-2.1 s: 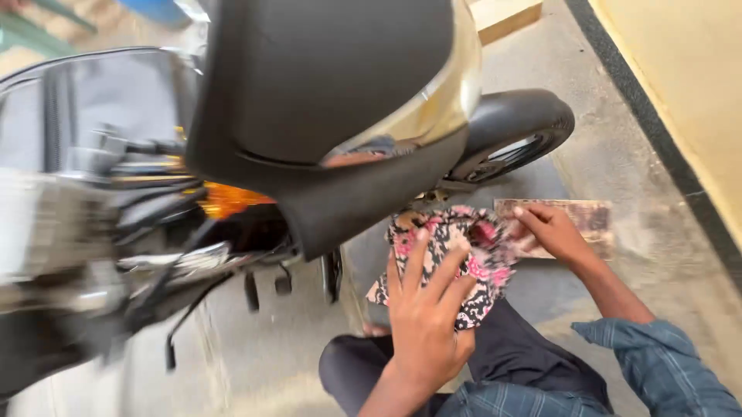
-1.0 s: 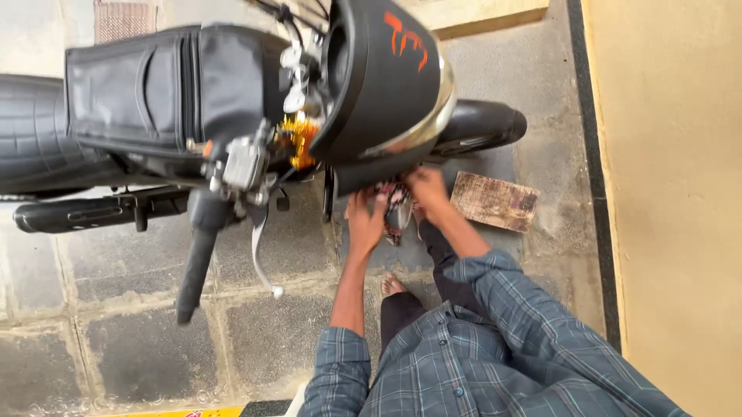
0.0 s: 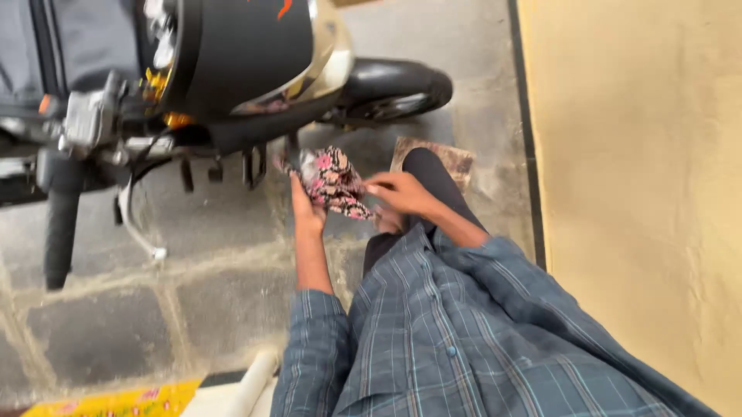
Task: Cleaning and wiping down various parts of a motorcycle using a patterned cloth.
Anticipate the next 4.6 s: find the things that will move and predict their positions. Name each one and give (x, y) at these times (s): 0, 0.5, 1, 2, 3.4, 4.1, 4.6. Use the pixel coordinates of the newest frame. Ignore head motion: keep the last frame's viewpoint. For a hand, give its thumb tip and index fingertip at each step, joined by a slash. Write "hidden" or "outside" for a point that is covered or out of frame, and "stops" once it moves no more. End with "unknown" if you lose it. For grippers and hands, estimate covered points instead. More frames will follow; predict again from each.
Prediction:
pink and black floral cloth: (332, 182) (318, 206) (266, 243) (410, 182) (411, 248) (417, 280) (408, 305)
left hand: (297, 171)/(314, 164) (265, 248)/(277, 222) (241, 250)/(245, 245) (475, 209)/(461, 198) outside (551, 377)/(558, 357) (538, 376)/(545, 357)
right hand: (374, 191)/(366, 187) (521, 146)/(516, 145) (502, 154)/(499, 154) (451, 180)/(437, 184) (372, 259)/(372, 258) (387, 298)/(371, 298) (388, 320)/(361, 299)

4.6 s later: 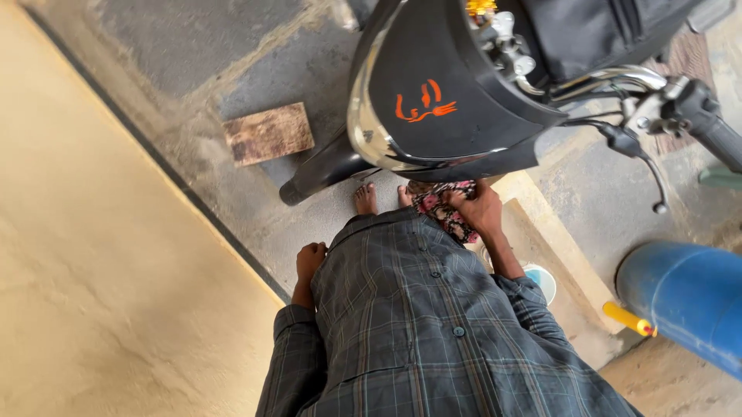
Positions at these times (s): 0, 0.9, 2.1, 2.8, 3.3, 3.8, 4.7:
pink and black floral cloth: (444, 206) (460, 207) (509, 210) outside outside outside outside
left hand: (325, 237)/(328, 245) (335, 228)/(332, 228) (400, 178)/(398, 174) (394, 120)/(388, 121) (419, 172)/(414, 174) (493, 147)/(485, 142) outside
right hand: (449, 191)/(465, 177) (470, 223)/(499, 190) (556, 231)/(549, 230) outside outside outside outside

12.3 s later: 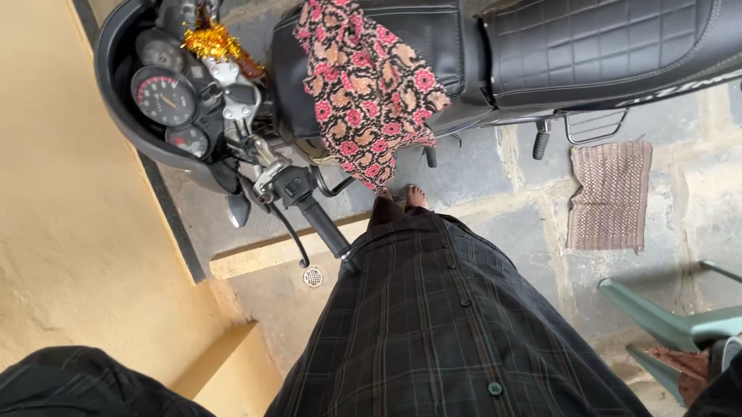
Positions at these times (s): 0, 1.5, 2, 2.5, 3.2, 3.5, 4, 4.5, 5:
pink and black floral cloth: (365, 93) (365, 93) (352, 71) (334, 111) (317, 145) (312, 156) (310, 149) (325, 153) (361, 169)

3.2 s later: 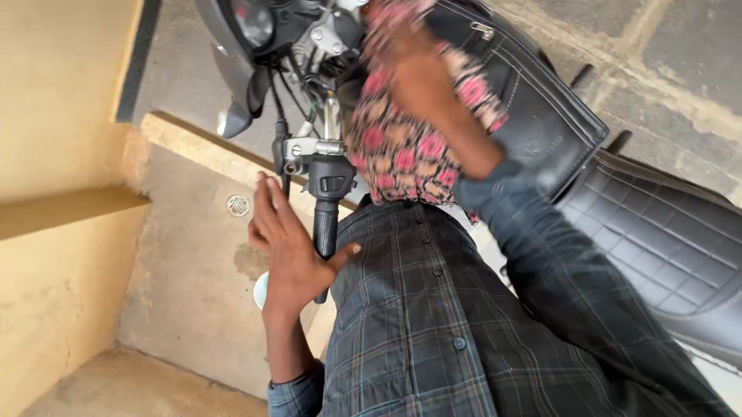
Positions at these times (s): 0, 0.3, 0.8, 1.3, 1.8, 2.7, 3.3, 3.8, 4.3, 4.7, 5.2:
pink and black floral cloth: (412, 127) (405, 137) (419, 137) (416, 144) (433, 185) (414, 147) (436, 124) (438, 124) (434, 126) stops
left hand: (357, 248)/(274, 175) (355, 223)/(260, 162) (345, 226)/(252, 161) (344, 235)/(250, 165) (347, 244)/(263, 160) (348, 239)/(263, 162) (345, 244)/(260, 167) (348, 252)/(265, 172) stops
right hand: (391, 77)/(375, 49) (395, 162)/(381, 149) (414, 72)/(403, 48) (386, 84)/(368, 81) (388, 194)/(391, 186) (424, 109)/(426, 59) outside outside outside outside unknown

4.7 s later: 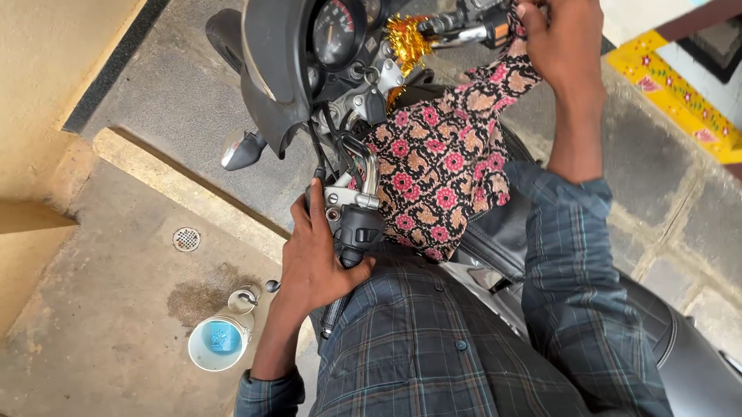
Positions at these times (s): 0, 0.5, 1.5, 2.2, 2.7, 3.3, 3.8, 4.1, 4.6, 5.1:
pink and black floral cloth: (441, 168) (438, 164) (434, 158) (426, 162) (422, 161) (424, 164) (417, 166) (418, 161) (426, 161) (427, 162)

